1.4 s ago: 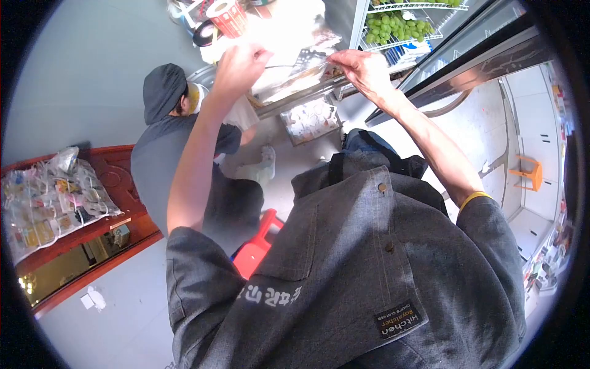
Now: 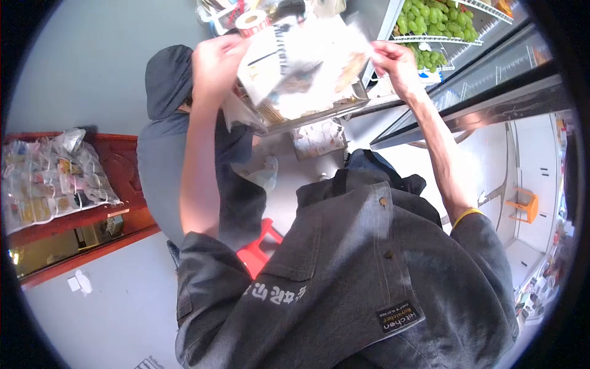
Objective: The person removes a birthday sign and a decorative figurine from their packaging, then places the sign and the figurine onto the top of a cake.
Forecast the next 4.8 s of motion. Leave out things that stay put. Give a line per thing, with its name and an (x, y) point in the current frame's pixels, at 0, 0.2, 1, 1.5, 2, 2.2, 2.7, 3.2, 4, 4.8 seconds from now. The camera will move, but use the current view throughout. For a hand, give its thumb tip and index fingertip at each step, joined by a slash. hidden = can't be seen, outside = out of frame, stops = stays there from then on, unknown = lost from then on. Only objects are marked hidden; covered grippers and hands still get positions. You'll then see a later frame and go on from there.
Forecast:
black Happy Birthday cake topper: (279, 51) (266, 51) (251, 56) (331, 19) (378, 45) (387, 50) (380, 55) (227, 151) (295, 326) (315, 359)
white backing card in clear sleeve: (275, 61) (258, 63) (253, 73) (327, 31) (372, 59) (383, 65) (377, 75) (239, 154) (289, 320) (309, 360)
plain white paper sheet: (240, 113) (240, 113) (240, 113) (263, 97) (264, 83) (280, 85) (166, 95) (185, 219) (304, 367) outside
bunch of packaged cake toppers: (339, 57) (348, 38) (315, 71) (308, 70) (300, 69) (300, 69) (300, 69) hidden hidden hidden
small gold trophy decoration: hidden hidden hidden hidden hidden hidden hidden hidden (278, 310) (297, 362)
left hand: (251, 44)/(244, 45) (220, 58)/(222, 62) (218, 96)/(236, 101) (211, 83)/(224, 80) (245, 76)/(243, 70) (277, 115)/(288, 90) (185, 94)/(169, 91) (215, 191)/(223, 180) (313, 361)/(304, 364) (315, 361)/(316, 367)
right hand: (370, 55)/(365, 47) (373, 45)/(371, 40) (331, 55)/(331, 57) (347, 56)/(344, 65) (388, 87)/(383, 92) (399, 92)/(393, 96) (396, 107)/(392, 114) (267, 142)/(272, 132) (260, 314)/(256, 309) (288, 368)/(284, 364)

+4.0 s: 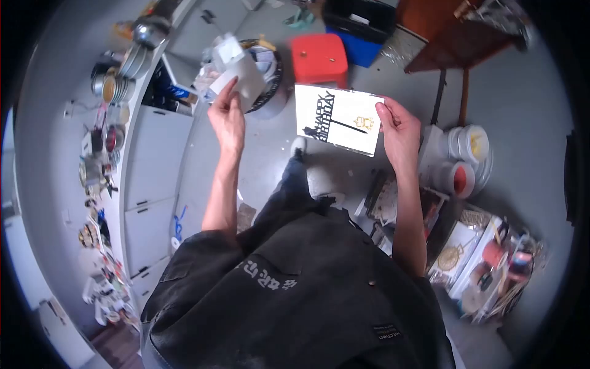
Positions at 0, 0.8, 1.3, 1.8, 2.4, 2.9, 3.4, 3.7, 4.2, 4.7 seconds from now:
black Happy Birthday cake topper: (324, 118) (207, 78) (194, 60) (183, 49) (186, 59) (184, 55) (177, 58) (168, 72) (161, 70) (160, 69)
white backing card in clear sleeve: (338, 120) (193, 69) (171, 48) (149, 33) (152, 33) (149, 32) (153, 36) (147, 43) (139, 42) (138, 44)
plain white paper sheet: (239, 80) (176, 63) hidden hidden hidden hidden hidden hidden hidden hidden
small gold trophy decoration: (363, 123) (218, 58) (200, 40) (189, 44) (176, 50) (177, 44) (177, 39) (177, 49) (170, 50) (171, 46)
left hand: (236, 94)/(235, 79) (188, 68)/(179, 65) (181, 50)/(186, 49) (172, 46)/(172, 44) (169, 58)/(169, 60) (169, 54)/(168, 57) (171, 64)/(174, 67) (161, 80)/(163, 82) (149, 78)/(155, 80) (146, 80)/(154, 81)
right hand: (378, 105)/(377, 100) (215, 42)/(221, 41) (198, 33)/(201, 33) (172, 40)/(168, 39) (171, 31)/(176, 31) (167, 45)/(168, 45) (175, 32)/(176, 35) (178, 42)/(177, 42) (174, 43)/(176, 41) (183, 39)/(176, 36)

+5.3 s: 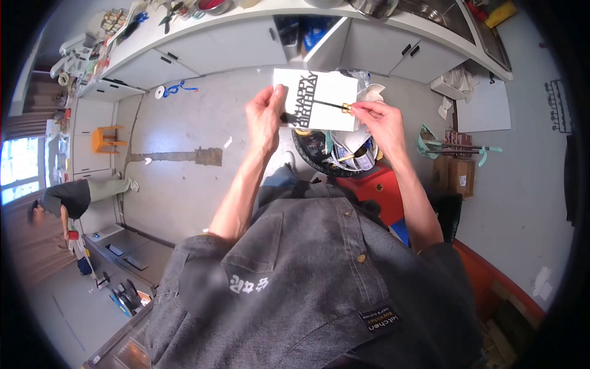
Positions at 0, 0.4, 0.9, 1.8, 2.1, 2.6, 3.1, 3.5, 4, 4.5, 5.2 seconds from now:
black Happy Birthday cake topper: (305, 100) (302, 101) (305, 101) (389, 114) (398, 117) (333, 88) (332, 80) (372, 96) hidden hidden hidden
white backing card in clear sleeve: (315, 100) (315, 101) (318, 103) (313, 115) (340, 124) (340, 124) (340, 124) (340, 124) (340, 124) (340, 124) hidden
small gold trophy decoration: (348, 109) (344, 121) (338, 124) hidden hidden hidden hidden hidden hidden hidden hidden
left hand: (281, 87)/(287, 88) (279, 85)/(285, 86) (284, 85)/(288, 86) (290, 107)/(294, 110) (315, 125)/(309, 122) (332, 111)/(334, 112) (324, 111)/(324, 111) (328, 115)/(328, 115) (247, 195)/(248, 192) (231, 210)/(233, 210) (213, 259)/(216, 257)
right hand: (357, 109)/(356, 104) (355, 115)/(356, 108) (344, 116)/(342, 109) (402, 138)/(401, 141) (402, 145)/(400, 146) (350, 123)/(347, 123) (330, 100)/(345, 71) (365, 112)/(379, 90) (354, 184)/(353, 181) (330, 185)/(331, 185) (194, 173)/(199, 170)

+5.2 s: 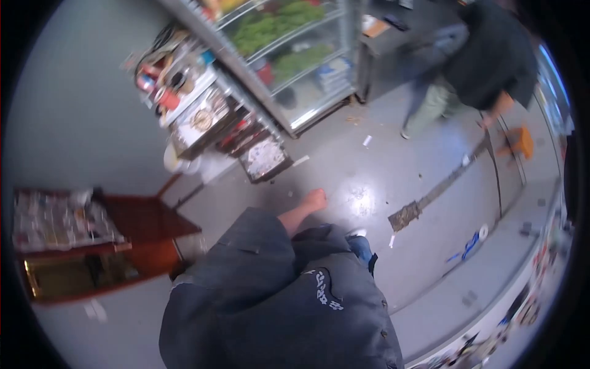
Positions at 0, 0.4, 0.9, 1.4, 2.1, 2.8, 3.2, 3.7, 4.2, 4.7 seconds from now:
packaged round gold topper: (203, 118) (203, 118) (189, 126) (183, 122) (189, 110) hidden hidden hidden hidden hidden
packet of rose-gold birthday toppers: hidden (217, 104) (217, 104) (212, 108) (208, 93) (191, 114) (208, 111) (212, 96) (192, 89) (195, 91)
left hand: (322, 199)/(322, 200) (262, 168)/(263, 167) (207, 121)/(194, 107) (172, 108)/(173, 105) (187, 126)/(187, 116) (174, 128)/(175, 120) (185, 133)/(182, 127) (174, 117)/(175, 115) (167, 96)/(177, 93) (169, 95)/(173, 88)
right hand: (378, 285)/(376, 285) (421, 229)/(419, 232) (216, 106)/(214, 100) (213, 95)/(200, 94) (201, 80)/(201, 77) (193, 116)/(188, 108) (200, 102)/(203, 90) (202, 79)/(207, 70) (179, 106)/(173, 97) (182, 76)/(189, 71)

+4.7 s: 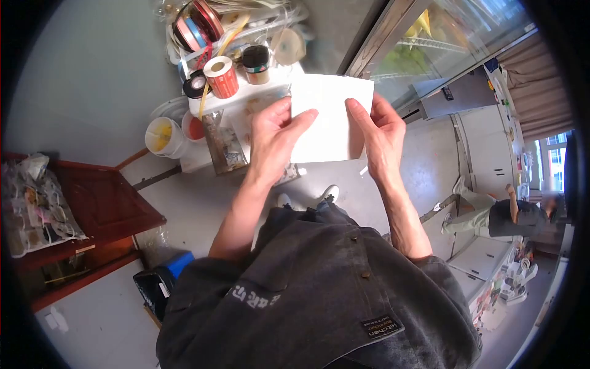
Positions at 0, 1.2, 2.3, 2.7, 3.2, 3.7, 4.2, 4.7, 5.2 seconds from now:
packet of rose-gold birthday toppers: (330, 118) (321, 126) (330, 133) (328, 132) (320, 128) (312, 142) (294, 134) (267, 133) (260, 129)
left hand: (314, 114)/(316, 100) (311, 139)/(311, 120) (322, 144)/(322, 127) (322, 145)/(324, 127) (320, 142)/(316, 122) (295, 142)/(295, 130) (285, 146)/(276, 133) (252, 144)/(245, 134) (239, 157)/(242, 146)
right hand: (356, 102)/(357, 94) (328, 124)/(326, 114) (337, 124)/(338, 118) (341, 115)/(340, 112) (333, 113)/(335, 108) (345, 99)/(339, 110) (326, 89)/(327, 87) (298, 106)/(298, 100) (296, 101)/(295, 96)

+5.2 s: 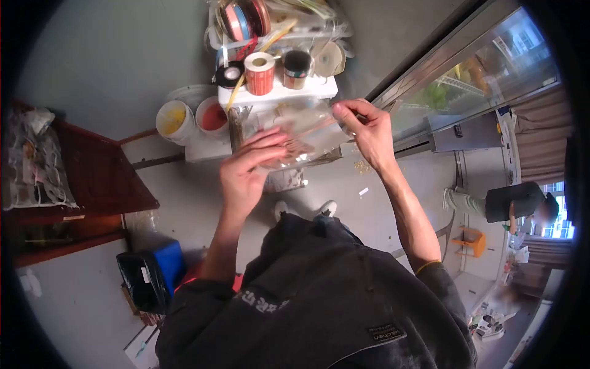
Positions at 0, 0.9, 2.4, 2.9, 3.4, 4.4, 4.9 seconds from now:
packet of rose-gold birthday toppers: (302, 134) (292, 141) (285, 145) (280, 132) (295, 135) (271, 141) (265, 145)
rose-gold Happy Birthday cake topper: hidden hidden (307, 156) (336, 124) (340, 124) (275, 129) (219, 138)
left hand: (275, 156)/(283, 146) (265, 144)/(273, 137) (261, 143)/(255, 137) (257, 133)/(239, 114) (284, 140)/(275, 119) (289, 129)/(297, 126) (228, 144)/(233, 142)
right hand: (339, 114)/(338, 109) (333, 139)/(332, 131) (347, 147)/(344, 150) (370, 140)/(368, 141) (370, 148)/(365, 147) (325, 144)/(319, 145) (293, 147)/(295, 142)

